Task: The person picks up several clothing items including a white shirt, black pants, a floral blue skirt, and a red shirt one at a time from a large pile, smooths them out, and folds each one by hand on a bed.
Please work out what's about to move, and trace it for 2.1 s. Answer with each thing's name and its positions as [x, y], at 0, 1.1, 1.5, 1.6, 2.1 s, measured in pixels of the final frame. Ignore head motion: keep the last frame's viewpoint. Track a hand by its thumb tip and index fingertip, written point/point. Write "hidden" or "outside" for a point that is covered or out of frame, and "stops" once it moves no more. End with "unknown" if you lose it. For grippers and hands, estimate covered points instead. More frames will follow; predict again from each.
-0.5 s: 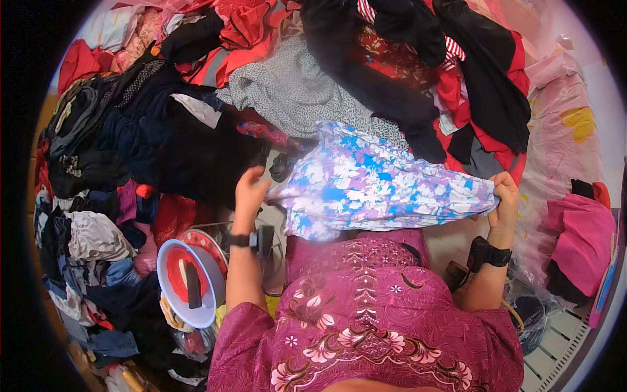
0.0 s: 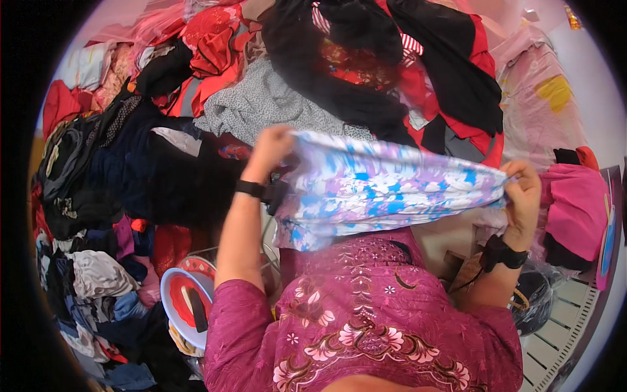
blue and purple floral garment: [377, 188] [465, 127] [481, 177] [525, 189] [388, 61]
left hand: [286, 138]/[289, 132] outside [330, 198]/[360, 146] [261, 156]/[290, 112] outside

